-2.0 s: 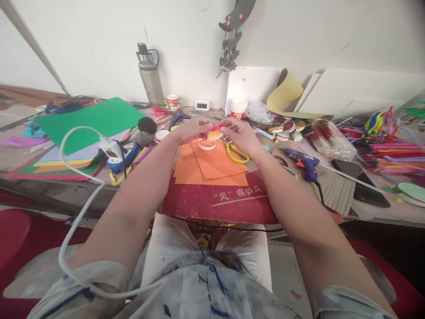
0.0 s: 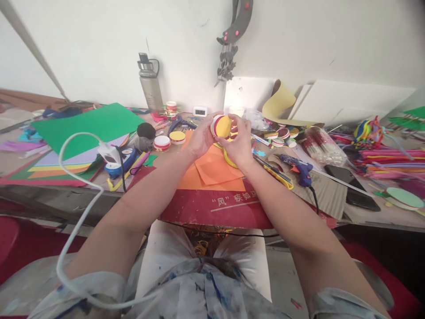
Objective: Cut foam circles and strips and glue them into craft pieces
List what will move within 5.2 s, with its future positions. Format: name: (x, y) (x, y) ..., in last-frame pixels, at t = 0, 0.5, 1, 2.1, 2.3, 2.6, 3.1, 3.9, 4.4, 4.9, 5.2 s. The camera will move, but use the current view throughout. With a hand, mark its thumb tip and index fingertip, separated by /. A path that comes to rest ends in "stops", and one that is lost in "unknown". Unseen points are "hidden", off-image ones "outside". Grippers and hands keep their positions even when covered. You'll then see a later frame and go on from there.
round red-and-white craft piece with yellow top: (221, 127) (218, 124) (218, 121) (222, 136) (220, 137) (221, 141) (219, 138) (220, 136) (200, 128) (204, 134) (190, 120)
left hand: (215, 116)/(222, 115) (222, 129)/(221, 111) (224, 124)/(220, 116) (227, 126)/(225, 133) (222, 125)/(222, 133) (223, 127)/(221, 137) (206, 120)/(225, 133) (215, 120)/(227, 132) (193, 109)/(203, 123) (203, 120)/(203, 128) (184, 108)/(187, 115)
right hand: (216, 138)/(225, 115) (217, 131)/(229, 111) (220, 128)/(224, 122) (224, 127)/(226, 134) (217, 136)/(224, 127) (210, 150)/(219, 131) (209, 147)/(219, 132) (214, 142)/(223, 126) (220, 149)/(224, 146) (228, 151)/(223, 151) (224, 152)/(225, 154)

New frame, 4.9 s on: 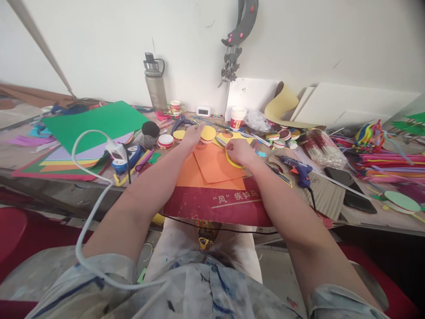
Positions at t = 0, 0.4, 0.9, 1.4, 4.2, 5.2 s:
round red-and-white craft piece with yellow top: (207, 134) (194, 120) (206, 134) (211, 146) (204, 153) (209, 138)
yellow-handled scissors: (230, 153) (233, 156) (232, 154) (245, 129) hidden hidden
yellow foam sheet with cutouts: (232, 138) (232, 138) (232, 138) (225, 143) (225, 150) (227, 159)
left hand: (206, 120)/(206, 127) (188, 108)/(191, 115) (210, 124)/(206, 129) (219, 137)/(215, 141) (208, 153)/(206, 138) (211, 147)/(210, 137)
right hand: (230, 151)/(225, 151) (226, 152)/(226, 154) (235, 159)/(234, 153) (246, 139)/(246, 128) unknown

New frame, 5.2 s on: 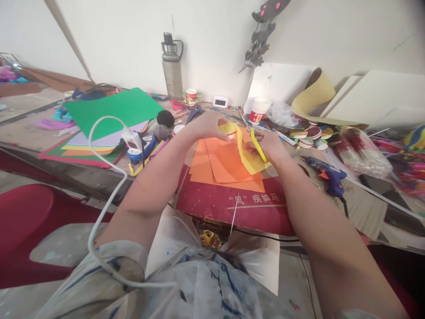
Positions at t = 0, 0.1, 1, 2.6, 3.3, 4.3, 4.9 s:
round red-and-white craft piece with yellow top: (228, 130) (221, 124) (231, 150) (228, 147) stops
yellow-handled scissors: hidden (256, 139) (262, 142) (241, 143) (249, 154) stops
yellow foam sheet with cutouts: (248, 155) (234, 156) stops
left hand: (229, 141)/(228, 129) (222, 133)/(219, 122) (226, 165)/(238, 138) (232, 158)/(229, 136) (228, 116)/(225, 122) (216, 134)/(209, 135) (219, 131)/(214, 128)

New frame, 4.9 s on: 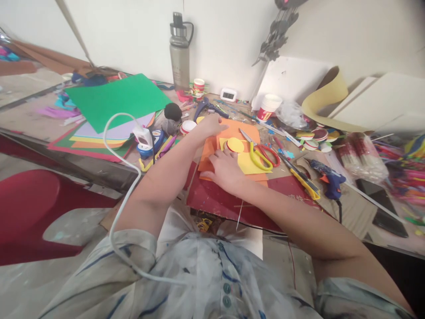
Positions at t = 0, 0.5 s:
large orange foam sheet: (211, 155) (216, 144)
right hand: (201, 171)/(208, 164) (212, 154)/(220, 167)

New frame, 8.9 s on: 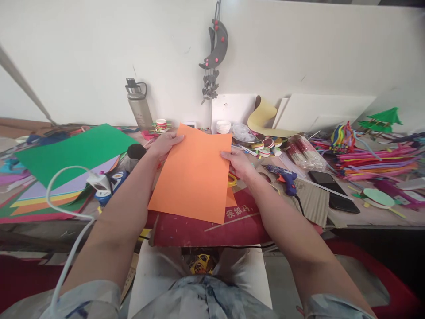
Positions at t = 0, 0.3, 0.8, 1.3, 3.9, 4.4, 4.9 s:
large orange foam sheet: (195, 173) (198, 174) (201, 176) (201, 177) (215, 202) (215, 205) (214, 207)
left hand: (188, 137)/(189, 138) (189, 137)/(191, 139) (190, 138)/(193, 138) (189, 140)/(192, 139) (210, 161)/(205, 164) (209, 163)/(201, 166) (211, 163)/(205, 167)
right hand: (217, 153)/(218, 153) (219, 152)/(221, 151) (223, 148)/(224, 149) (227, 148)/(227, 145) (218, 152)/(224, 159) stops

